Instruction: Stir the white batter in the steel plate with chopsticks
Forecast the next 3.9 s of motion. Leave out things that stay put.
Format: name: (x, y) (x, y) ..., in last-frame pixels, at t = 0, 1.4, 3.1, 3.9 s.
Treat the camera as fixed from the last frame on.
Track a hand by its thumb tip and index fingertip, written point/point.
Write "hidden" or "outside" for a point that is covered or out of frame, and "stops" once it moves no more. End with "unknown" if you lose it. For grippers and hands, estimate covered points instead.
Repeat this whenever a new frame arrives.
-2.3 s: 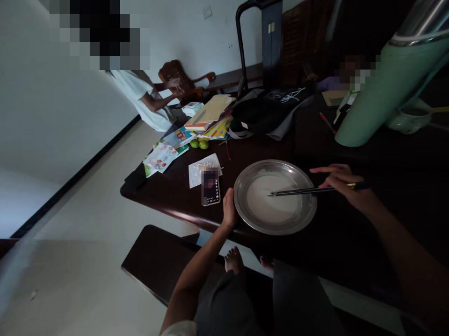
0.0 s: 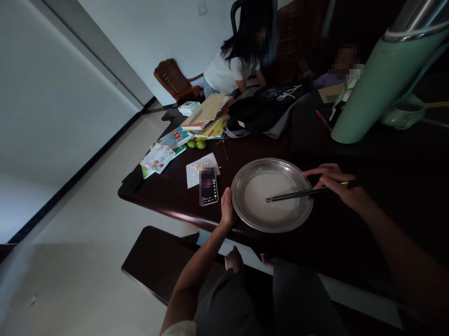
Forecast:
pair of black chopsticks: (313, 191) (313, 191) (315, 185) (321, 187)

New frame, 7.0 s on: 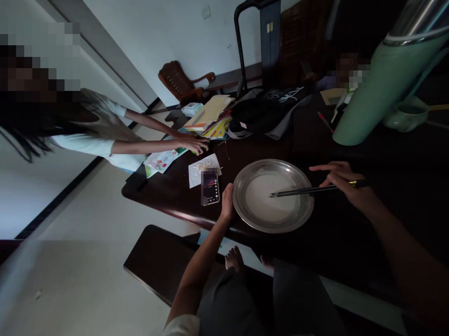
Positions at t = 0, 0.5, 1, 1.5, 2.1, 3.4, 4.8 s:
pair of black chopsticks: (319, 189) (303, 194) (315, 187) (319, 192) (307, 189) (324, 188) (324, 188)
right hand: (320, 177)/(313, 190) (313, 184)/(308, 193) (318, 178)/(312, 190) (321, 177)/(315, 192) (316, 182)/(309, 191) (325, 173)/(321, 189) (326, 173)/(322, 189)

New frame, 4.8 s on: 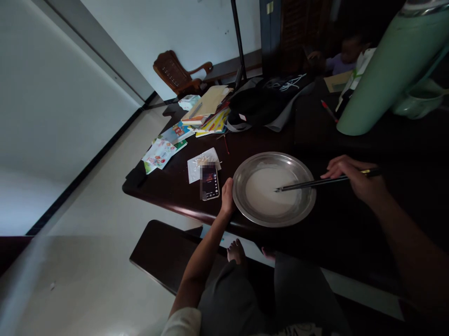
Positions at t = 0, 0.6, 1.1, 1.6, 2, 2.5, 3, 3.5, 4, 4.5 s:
pair of black chopsticks: (328, 181) (323, 180) (314, 187) (320, 178) (327, 178) (322, 184) (313, 180) (332, 180) (315, 187) (323, 179)
right hand: (330, 165)/(325, 182) (325, 167)/(321, 182) (321, 171)/(319, 185) (326, 169)/(319, 180) (332, 165)/(322, 179) (329, 166)/(319, 178) (319, 173)/(311, 179) (334, 161)/(323, 172) (322, 170)/(315, 180) (326, 166)/(318, 174)

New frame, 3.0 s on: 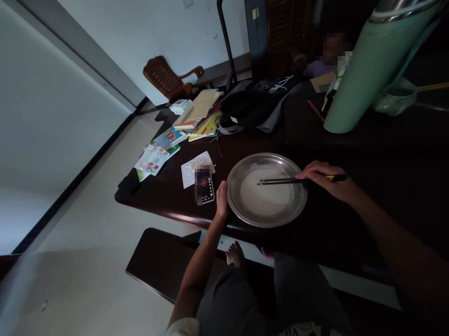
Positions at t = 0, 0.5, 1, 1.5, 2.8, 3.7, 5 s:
pair of black chopsticks: (302, 180) (320, 179) (304, 187) (311, 179) (303, 185) (319, 181) (307, 178)
right hand: (307, 173)/(301, 180) (320, 161)/(312, 172) (309, 171)/(304, 180) (313, 166)/(307, 174) (307, 172)/(302, 179) (317, 163)/(309, 171) (310, 169)/(303, 174)

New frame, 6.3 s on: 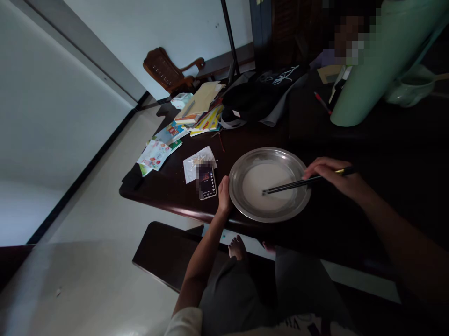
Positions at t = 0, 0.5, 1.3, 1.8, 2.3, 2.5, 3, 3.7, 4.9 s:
pair of black chopsticks: (309, 181) (314, 173) (322, 175) (305, 180) (319, 173) (305, 180) (316, 172) (315, 173) (319, 178)
right hand: (314, 165)/(307, 172) (316, 162)/(308, 169) (322, 157)/(313, 166) (311, 168)/(305, 174) (318, 159)/(310, 167) (311, 168)/(304, 174) (316, 161)/(309, 167) (315, 162)/(308, 168) (319, 158)/(311, 167)

